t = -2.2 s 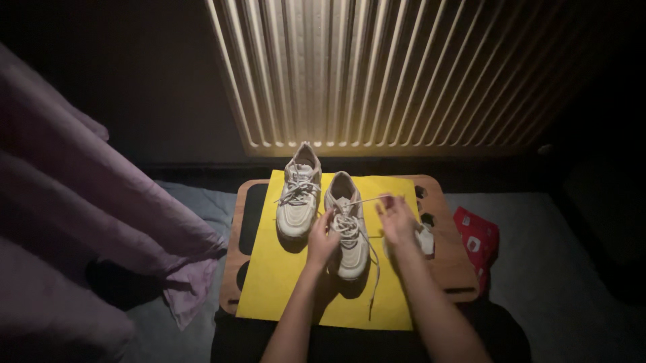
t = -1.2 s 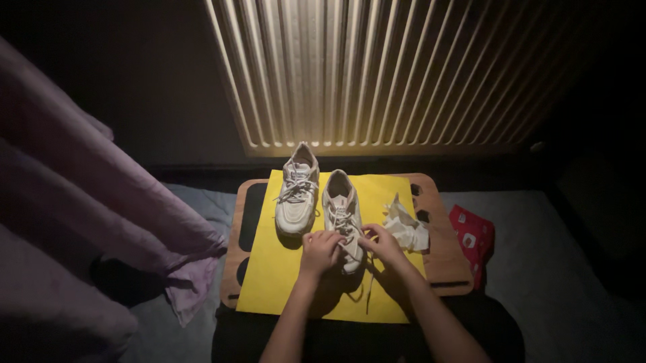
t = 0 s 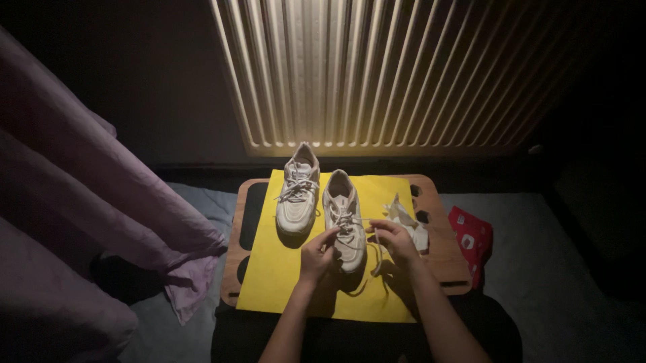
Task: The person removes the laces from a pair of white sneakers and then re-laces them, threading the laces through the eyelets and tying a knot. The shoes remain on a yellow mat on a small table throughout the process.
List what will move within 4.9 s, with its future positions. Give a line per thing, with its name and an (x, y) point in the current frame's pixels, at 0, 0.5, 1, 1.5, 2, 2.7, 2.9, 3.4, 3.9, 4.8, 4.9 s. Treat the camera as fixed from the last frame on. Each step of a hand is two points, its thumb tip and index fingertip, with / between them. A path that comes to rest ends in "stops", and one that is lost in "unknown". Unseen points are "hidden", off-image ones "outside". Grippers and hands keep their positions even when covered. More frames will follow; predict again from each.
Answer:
white shoelace: (353, 226) (347, 227) (341, 220) (344, 220) (345, 224) (341, 216) (341, 216) (341, 216) (340, 219) (347, 226) (347, 224)
left hand: (333, 245)/(337, 228) (334, 240)/(338, 226) (331, 211)/(327, 212) (338, 228)/(339, 227) (331, 216)/(338, 218) (326, 214)/(325, 207) (329, 212)/(327, 206) (332, 204)/(327, 203) (326, 208)/(330, 206) (342, 243)/(344, 242) (345, 251)/(347, 247)
right hand: (378, 231)/(371, 224) (356, 237)/(352, 227) (342, 222)/(344, 208) (341, 220)/(343, 219) (349, 235)/(351, 237) (346, 205)/(340, 199) (340, 204)/(338, 201) (340, 209)/(336, 203) (337, 210)/(337, 205) (343, 238)/(340, 223) (345, 247)/(342, 234)

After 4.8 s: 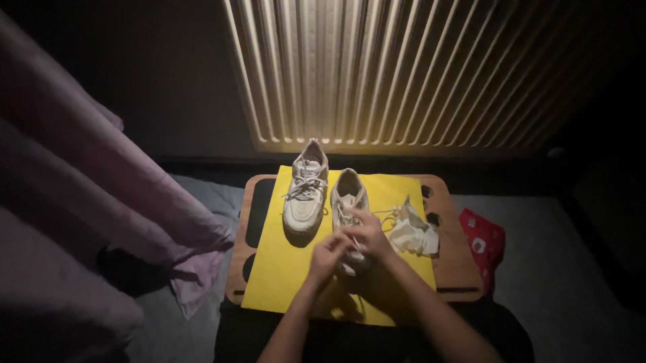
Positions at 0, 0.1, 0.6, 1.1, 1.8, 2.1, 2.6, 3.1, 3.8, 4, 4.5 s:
left hand: (345, 243)/(347, 242) (347, 251)/(350, 247) (341, 245)/(341, 231) (345, 237)/(349, 221) (315, 229)/(315, 230) (339, 229)/(336, 214) (375, 257)/(383, 236) (362, 252)/(365, 239) (339, 227)/(341, 217) (344, 214)/(343, 206) (352, 214)/(351, 197)
right hand: (346, 237)/(344, 223) (348, 247)/(346, 234) (349, 256)/(343, 248) (368, 224)/(365, 215) (388, 221)/(385, 219) (365, 239)/(364, 231) (377, 241)/(369, 230) (375, 247)/(374, 241) (357, 213)/(356, 205) (347, 209)/(357, 206) (360, 211)/(354, 209)

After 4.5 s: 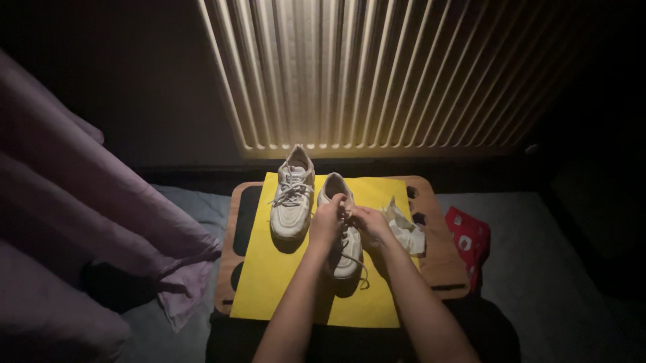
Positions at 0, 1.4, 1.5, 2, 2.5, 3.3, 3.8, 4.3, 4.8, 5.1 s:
left hand: (345, 214)/(344, 198) (321, 224)/(312, 215) (322, 226)/(317, 220) (321, 223)/(312, 213) (359, 251)/(328, 209) (355, 246)/(328, 218) (344, 244)/(318, 221) (327, 241)/(329, 230) (338, 245)/(336, 222) (346, 253)/(348, 226)
right hand: (354, 211)/(348, 210) (395, 211)/(389, 204) (401, 208)/(393, 203) (366, 210)/(369, 207) (341, 211)/(342, 209) (343, 206)/(324, 188) (363, 202)/(365, 181) (371, 234)/(372, 222) (344, 243)/(345, 239) (345, 244)/(346, 242)

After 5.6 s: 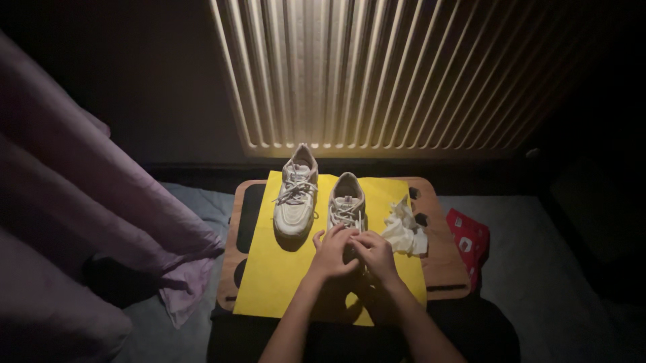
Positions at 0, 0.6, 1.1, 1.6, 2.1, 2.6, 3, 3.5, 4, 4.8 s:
left hand: (356, 260)/(354, 235) (343, 230)/(345, 219) (345, 225)/(342, 219) (339, 220)/(328, 216) (335, 225)/(338, 219) (306, 220)/(306, 220) (321, 217)/(314, 205) (337, 215)/(334, 210) (344, 218)/(342, 209) (342, 216)/(341, 212)
right hand: (354, 243)/(352, 238) (364, 240)/(359, 228) (354, 238)/(352, 230) (351, 224)/(348, 219) (342, 226)/(337, 224) (385, 216)/(383, 213) (365, 222)/(365, 213) (364, 213)/(364, 206) (355, 213)/(353, 207) (348, 213)/(353, 198)

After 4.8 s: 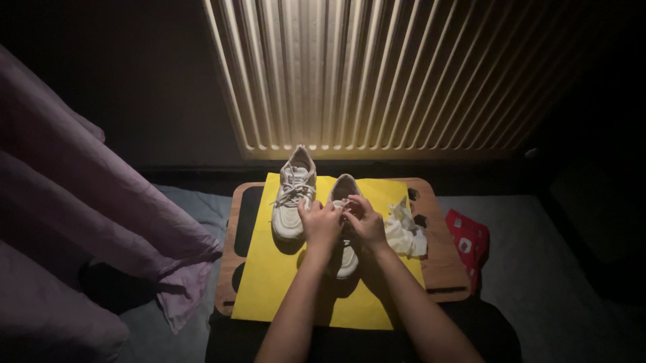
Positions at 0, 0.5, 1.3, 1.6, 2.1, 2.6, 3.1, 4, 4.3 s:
white sneaker: (345, 227) (345, 227) (345, 227) (345, 227) (345, 227) (345, 227) (345, 227) (355, 208) (351, 214)
white shoelace: (344, 214) (343, 220) (343, 222) (342, 220) (340, 223) (341, 222) (341, 221) (354, 201) (354, 201)
left hand: (340, 215)/(339, 212) (339, 220)/(336, 214) (337, 223)/(338, 217) (337, 222)/(334, 216) (333, 220)/(329, 218) (328, 222)/(326, 215) (324, 222)/(322, 220) (347, 222)/(344, 219) (312, 217)/(307, 209)
right hand: (345, 213)/(350, 198) (349, 215)/(355, 203) (348, 227)/(345, 213) (346, 221)/(345, 216) (344, 227)/(342, 220) (348, 218)/(346, 215) (355, 220)/(359, 223) (367, 217)/(368, 215) (364, 211)/(371, 197)

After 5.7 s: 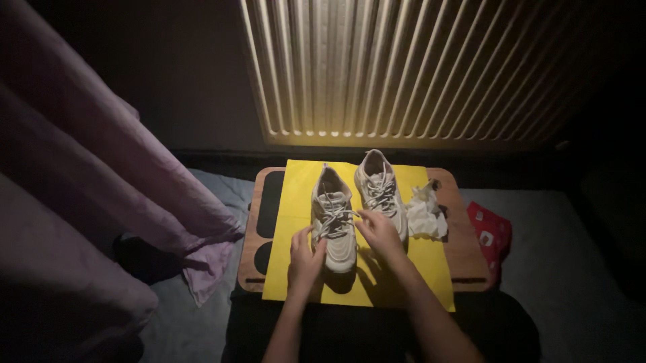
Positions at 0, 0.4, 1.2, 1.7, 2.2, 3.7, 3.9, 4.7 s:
white shoelace: (334, 215) (335, 219) (335, 221) (332, 223) (334, 220) (347, 225) stops
left hand: (324, 240)/(312, 227) (329, 221)/(327, 215) (327, 246)/(328, 242) (323, 237)/(314, 233) (333, 237)/(330, 229) (346, 209)/(345, 206) (346, 211)/(345, 207) (331, 203)/(333, 198)
right hand: (358, 224)/(361, 212) (337, 214)/(339, 210) (357, 225)/(350, 205) (352, 226)/(349, 221) (336, 236)/(334, 231) (352, 215)/(353, 205) (353, 214)/(354, 204) (374, 199)/(370, 198)

